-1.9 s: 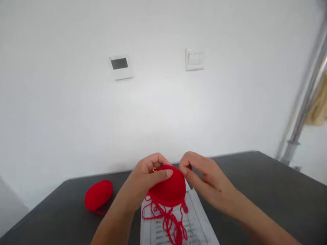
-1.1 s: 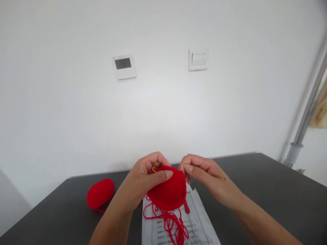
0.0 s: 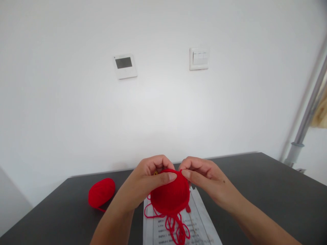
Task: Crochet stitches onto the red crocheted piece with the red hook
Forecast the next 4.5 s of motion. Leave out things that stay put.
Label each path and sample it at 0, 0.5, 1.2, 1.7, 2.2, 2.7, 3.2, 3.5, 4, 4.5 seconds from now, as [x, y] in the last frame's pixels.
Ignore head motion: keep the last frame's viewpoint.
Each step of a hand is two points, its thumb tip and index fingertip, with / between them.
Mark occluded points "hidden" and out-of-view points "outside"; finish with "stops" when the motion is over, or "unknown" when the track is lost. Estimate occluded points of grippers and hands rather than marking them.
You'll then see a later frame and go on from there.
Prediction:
red crocheted piece: [171, 192] [172, 192] [172, 187] [174, 181] [173, 183] [171, 185] [171, 186] [170, 187] stops
left hand: [178, 174]/[172, 176] [180, 173]/[172, 175] [178, 169]/[170, 173] [172, 167]/[170, 158] [176, 167]/[172, 165] [177, 167]/[169, 171] [175, 167]/[169, 171] [176, 167]/[169, 171] [178, 171]/[170, 175] [180, 173]/[173, 176]
right hand: [180, 169]/[181, 179] [179, 175]/[183, 180] [181, 171]/[180, 178] [184, 167]/[183, 174] [182, 169]/[179, 175] [184, 164]/[180, 176] [186, 171]/[184, 177] [186, 170]/[185, 181] [190, 176]/[182, 179] [190, 176]/[185, 183]

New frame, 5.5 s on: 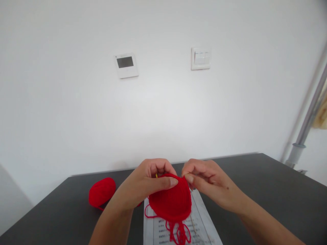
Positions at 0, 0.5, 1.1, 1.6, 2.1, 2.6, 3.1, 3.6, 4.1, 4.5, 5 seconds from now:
red crocheted piece: [171, 197] [178, 198] [177, 197] [181, 193] [179, 190] [187, 197] [189, 202] [187, 198] [188, 199] [189, 202] [188, 202]
left hand: [181, 181]/[174, 183] [180, 178]/[174, 181] [179, 177]/[173, 181] [178, 176]/[173, 179] [179, 173]/[176, 172] [179, 173]/[179, 175] [175, 167]/[173, 173] [180, 177]/[175, 178] [179, 174]/[172, 180] [178, 168]/[176, 175] [173, 165]/[174, 173]
right hand: [185, 176]/[187, 187] [191, 175]/[189, 186] [192, 174]/[188, 186] [187, 174]/[185, 181] [184, 174]/[189, 177] [185, 173]/[185, 178] [183, 175]/[186, 181] [183, 174]/[183, 182] [184, 174]/[183, 182] [182, 176]/[183, 186] [183, 175]/[182, 184]

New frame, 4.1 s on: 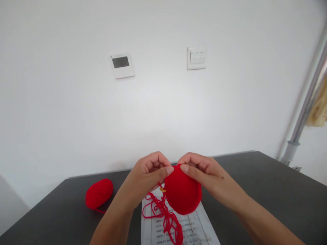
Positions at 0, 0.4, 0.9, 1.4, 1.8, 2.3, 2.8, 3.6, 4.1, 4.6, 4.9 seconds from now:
red crocheted piece: [183, 189] [183, 193] [182, 192] [181, 191] [180, 191] [180, 192] [180, 194] [177, 194] [179, 196] stops
left hand: [174, 166]/[167, 173] [173, 160]/[171, 167] [168, 158]/[169, 166] [169, 158]/[169, 165] [166, 156]/[167, 164] [167, 154]/[164, 163] [164, 155]/[163, 159] [176, 164]/[171, 171] [175, 160]/[170, 169] [170, 157]/[170, 166] [170, 156]/[170, 165]

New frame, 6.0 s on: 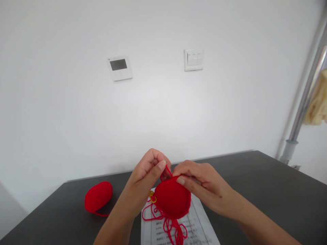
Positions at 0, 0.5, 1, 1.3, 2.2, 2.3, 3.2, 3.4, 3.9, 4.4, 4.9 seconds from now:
red crocheted piece: [173, 197] [175, 201] [175, 202] [175, 202] [175, 202] [177, 203] [179, 206] [179, 204] [178, 200] [177, 201] [181, 200]
left hand: [168, 159]/[166, 170] [167, 159]/[165, 170] [167, 159]/[163, 169] [166, 160]/[162, 169] [164, 158]/[161, 167] [165, 163]/[163, 164] [173, 175]/[168, 182] [174, 173]/[169, 180] [174, 171]/[170, 179] [172, 168]/[169, 177] [176, 175]/[172, 178]
right hand: [178, 178]/[170, 184] [177, 176]/[175, 184] [176, 175]/[174, 183] [176, 175]/[174, 182] [177, 176]/[175, 180] [176, 176]/[177, 177] [179, 175]/[181, 177] [177, 173]/[178, 178] [175, 174]/[179, 183] [176, 174]/[180, 186] [177, 171]/[182, 183]

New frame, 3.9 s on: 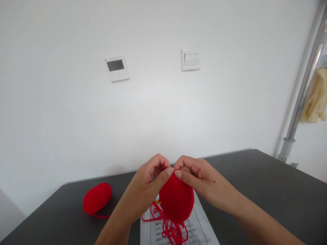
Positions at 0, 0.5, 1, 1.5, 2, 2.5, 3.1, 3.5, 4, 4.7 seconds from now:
red crocheted piece: [176, 196] [176, 197] [180, 195] [178, 197] [175, 197] [176, 199] [177, 196] [176, 195] [177, 197] [168, 196]
left hand: [172, 167]/[169, 175] [171, 165]/[167, 174] [174, 171]/[171, 175] [174, 171]/[168, 175] [172, 170]/[168, 175] [172, 170]/[167, 176] [169, 169]/[169, 175] [173, 169]/[167, 174] [169, 161]/[166, 169] [172, 174]/[173, 179]
right hand: [174, 170]/[177, 180] [174, 171]/[178, 182] [176, 167]/[181, 179] [175, 167]/[177, 177] [174, 170]/[176, 177] [174, 169]/[176, 178] [173, 170]/[177, 176] [173, 171]/[175, 177] [174, 171]/[175, 175] [175, 163]/[169, 165]

